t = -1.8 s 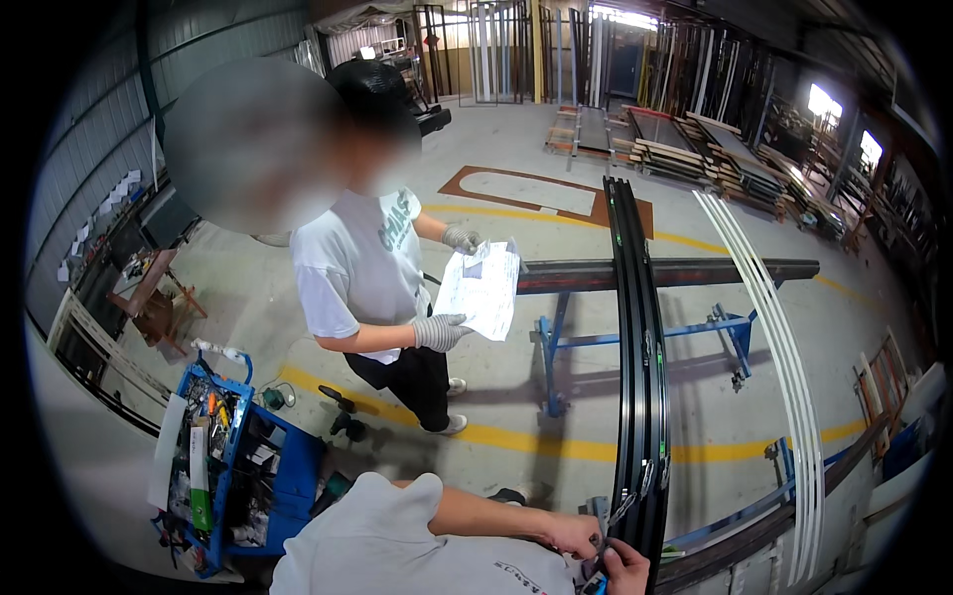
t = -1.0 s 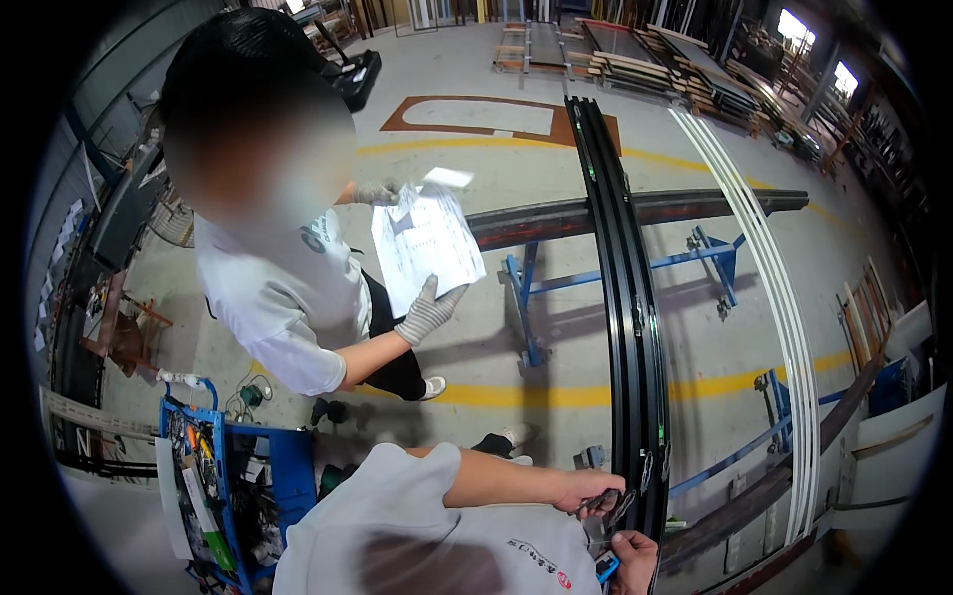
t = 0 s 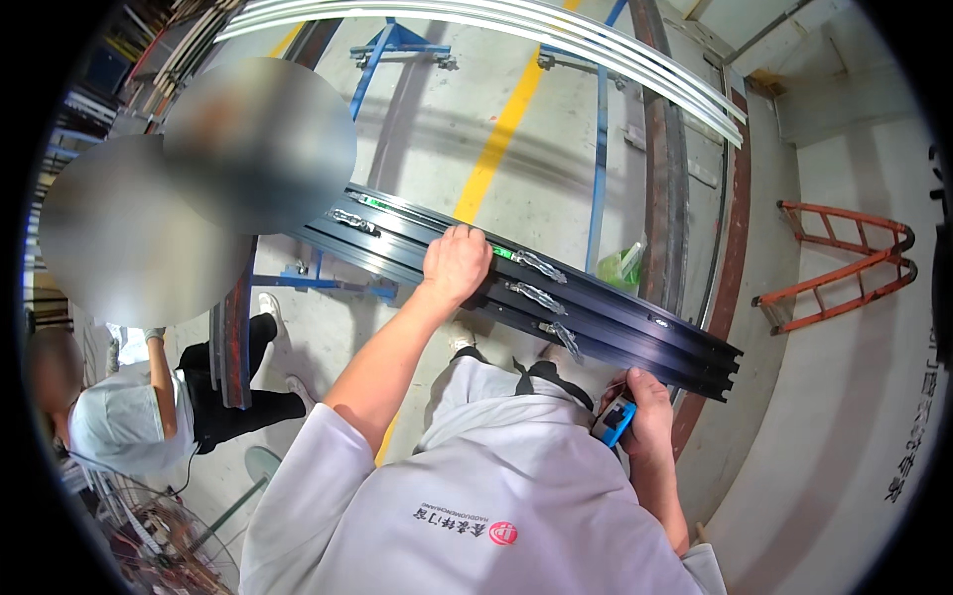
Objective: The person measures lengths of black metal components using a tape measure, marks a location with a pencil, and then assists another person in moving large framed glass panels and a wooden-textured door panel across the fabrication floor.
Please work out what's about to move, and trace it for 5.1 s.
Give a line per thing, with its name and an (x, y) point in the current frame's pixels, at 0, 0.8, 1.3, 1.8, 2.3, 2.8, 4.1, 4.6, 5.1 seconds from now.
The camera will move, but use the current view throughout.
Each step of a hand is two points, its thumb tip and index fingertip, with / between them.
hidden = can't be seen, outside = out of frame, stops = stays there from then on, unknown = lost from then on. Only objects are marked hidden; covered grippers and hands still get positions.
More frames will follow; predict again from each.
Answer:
blue and white tape measure: (614, 421) (634, 413) (620, 385) (572, 393) (624, 406) (644, 421) (573, 338) stops
small metal track stopper: (658, 320) (658, 320) (658, 320) (658, 320) (658, 320) (658, 320) (658, 320) (658, 323) (687, 337)
left hand: (482, 243)/(470, 246) (470, 245)/(450, 238) (637, 378)/(622, 350) (579, 387)/(586, 357) (648, 376)/(638, 379) (680, 390)/(667, 402) (596, 320)/(578, 319) stops
right hand: (634, 370)/(618, 384) (653, 362)/(639, 376) (636, 336)/(615, 346) (651, 357)/(632, 355) (651, 404)/(640, 395) (673, 425)/(669, 417) (721, 372)/(718, 376) (655, 360)/(656, 331) (692, 366)/(690, 343)

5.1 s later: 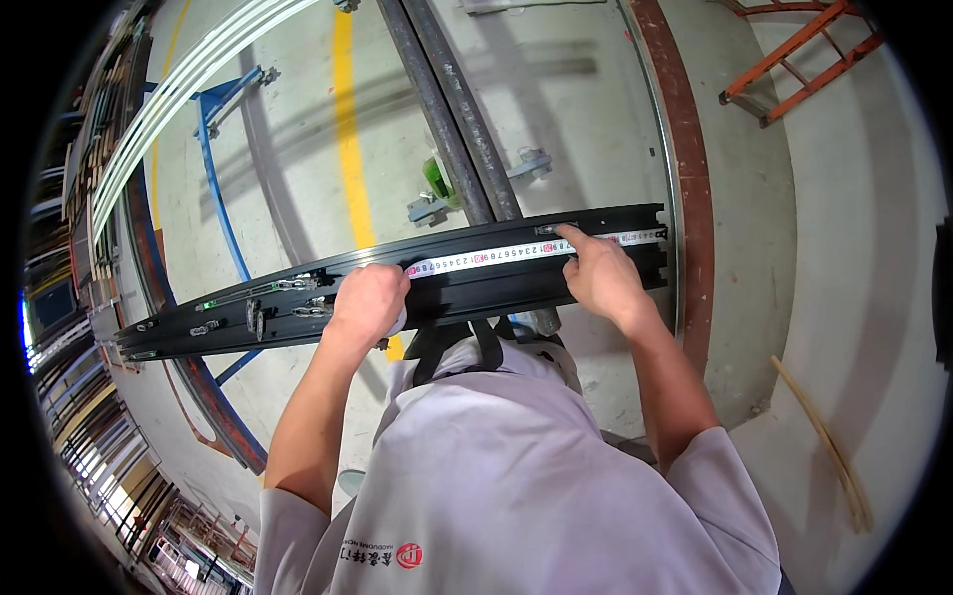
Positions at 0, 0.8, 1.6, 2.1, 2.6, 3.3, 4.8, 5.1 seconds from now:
right hand: (579, 263)/(567, 229) (593, 252)/(582, 227) (602, 261)/(595, 239) (665, 235)/(660, 237) (691, 241)/(686, 232) (615, 254)/(606, 231) (599, 222)/(594, 242) (601, 220)/(595, 241)

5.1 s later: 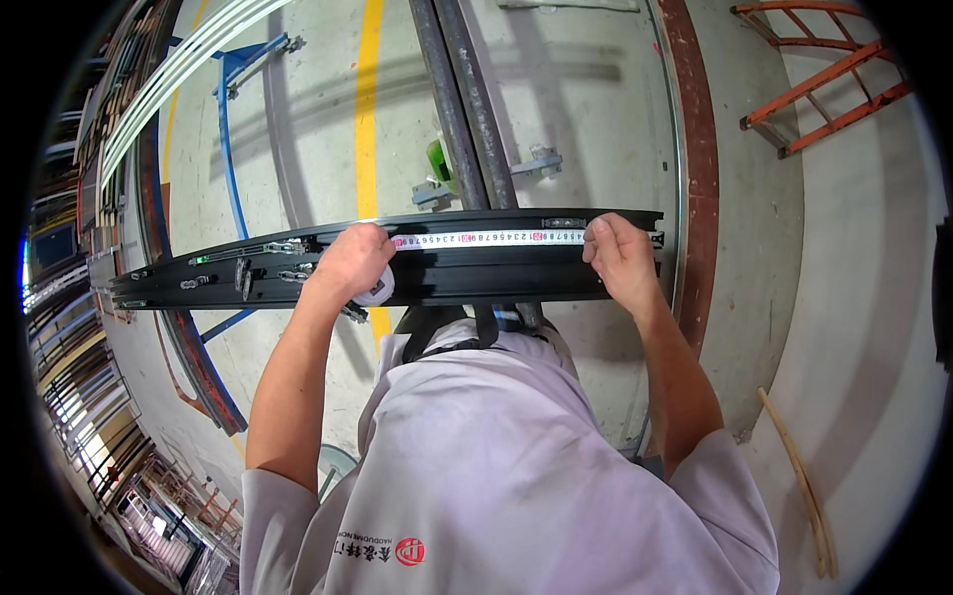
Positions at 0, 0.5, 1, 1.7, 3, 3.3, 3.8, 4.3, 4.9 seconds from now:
thin metal hex key: hidden hidden (559, 229) hidden (573, 228) (572, 228) (589, 205) (575, 226) (591, 227)
right hand: (597, 221)/(588, 242) (594, 221)/(589, 241) (566, 227)/(573, 233) (582, 214)/(573, 237) (583, 245)/(577, 227) (580, 244)/(577, 230) (588, 210)/(574, 230) (596, 240)/(584, 231) (608, 223)/(591, 226)

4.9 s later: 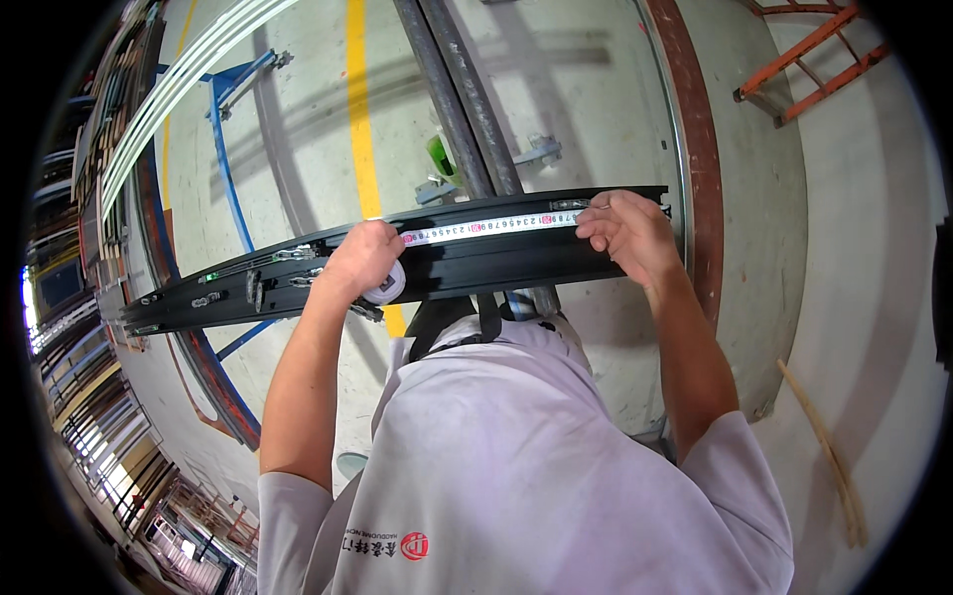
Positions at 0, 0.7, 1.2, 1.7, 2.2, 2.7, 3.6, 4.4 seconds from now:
blue and white tape measure: (387, 284) (403, 278) (415, 266) (415, 269) (395, 281) (383, 279) (380, 282) (395, 283)
left hand: (399, 243)/(390, 251) (420, 244)/(410, 251) (426, 240)/(421, 240) (425, 243)/(419, 244) (414, 241)/(402, 249) (400, 242)/(391, 250) (397, 243)/(386, 251) (409, 247)/(398, 252)
right hand: (612, 200)/(596, 204) (589, 193)/(600, 207) (605, 192)/(602, 203) (605, 206)/(613, 200) (600, 205)/(605, 200) (586, 220)/(600, 215) (588, 212)/(584, 198) (584, 222)/(574, 204)

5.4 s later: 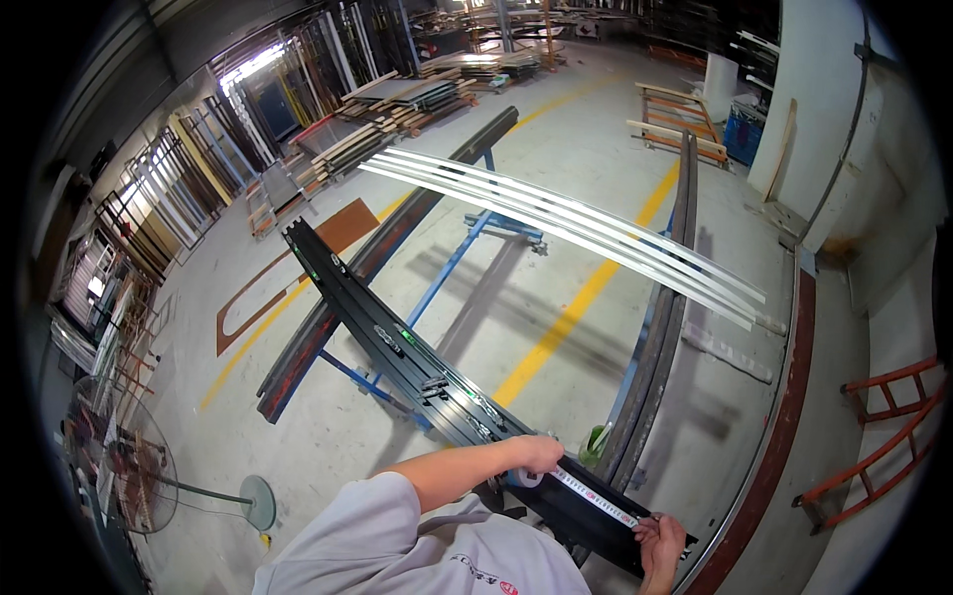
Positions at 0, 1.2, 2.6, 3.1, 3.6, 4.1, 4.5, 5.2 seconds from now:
blue and white tape measure: (529, 475) (534, 476) (532, 475) (527, 476) (508, 470) stops
left hand: (548, 470)/(544, 467) (553, 471)/(549, 468) (555, 472)/(547, 466) (551, 471)/(545, 466) (536, 466)/(524, 463) stops
right hand: (662, 514)/(654, 519) (669, 515)/(662, 516) (642, 528)/(656, 527) (649, 523)/(654, 523) (658, 523)/(660, 522) (660, 531)/(661, 533) (661, 528)/(662, 530) (653, 531)/(653, 530)

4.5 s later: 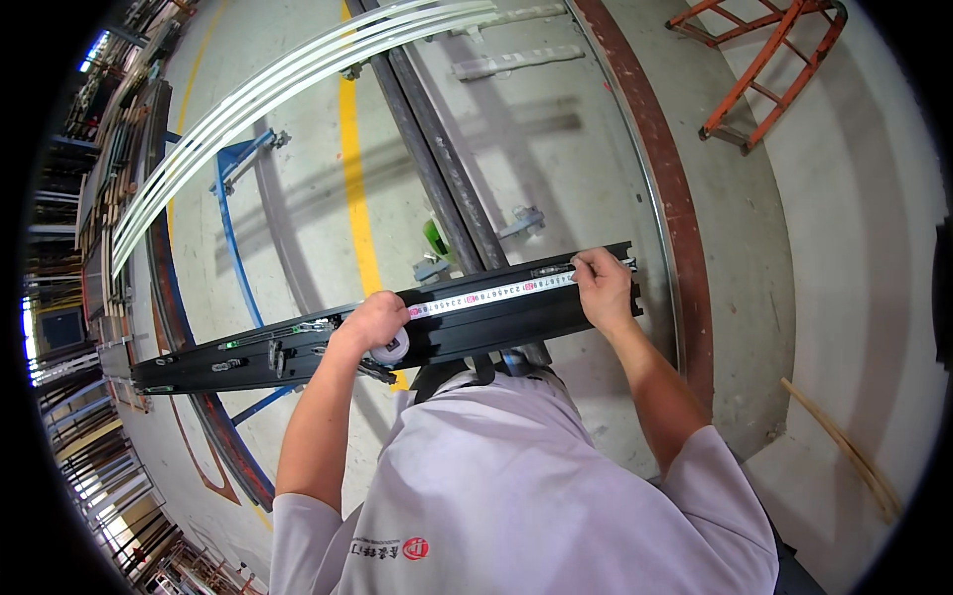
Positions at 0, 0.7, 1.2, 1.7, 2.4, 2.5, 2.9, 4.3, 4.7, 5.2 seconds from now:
blue and white tape measure: (390, 347) (401, 348) (411, 340) (407, 337) (413, 335) (412, 334) (435, 373) (314, 409) (323, 413) (335, 419)
long soft-close damper with green ends: (268, 336) (268, 336) (268, 336) (268, 336) (268, 336) (268, 336) (268, 336) (266, 334) (303, 324) (477, 285)
left hand: (406, 315)/(398, 321) (415, 318)/(408, 324) (426, 314)/(417, 317) (422, 312)/(414, 315) (425, 309)/(417, 313) (424, 310)/(415, 313) (459, 348)/(451, 356) (301, 383)/(298, 375) (304, 365)/(285, 353) (321, 391)/(312, 382)
right hand: (578, 264)/(582, 265) (572, 273)/(572, 272) (574, 266)/(570, 263) (570, 281)/(578, 275) (572, 241)/(570, 235) (577, 239)/(574, 236) (574, 231)/(569, 256) (343, 323)/(347, 305) (404, 299)/(404, 295) (605, 266)/(601, 261)

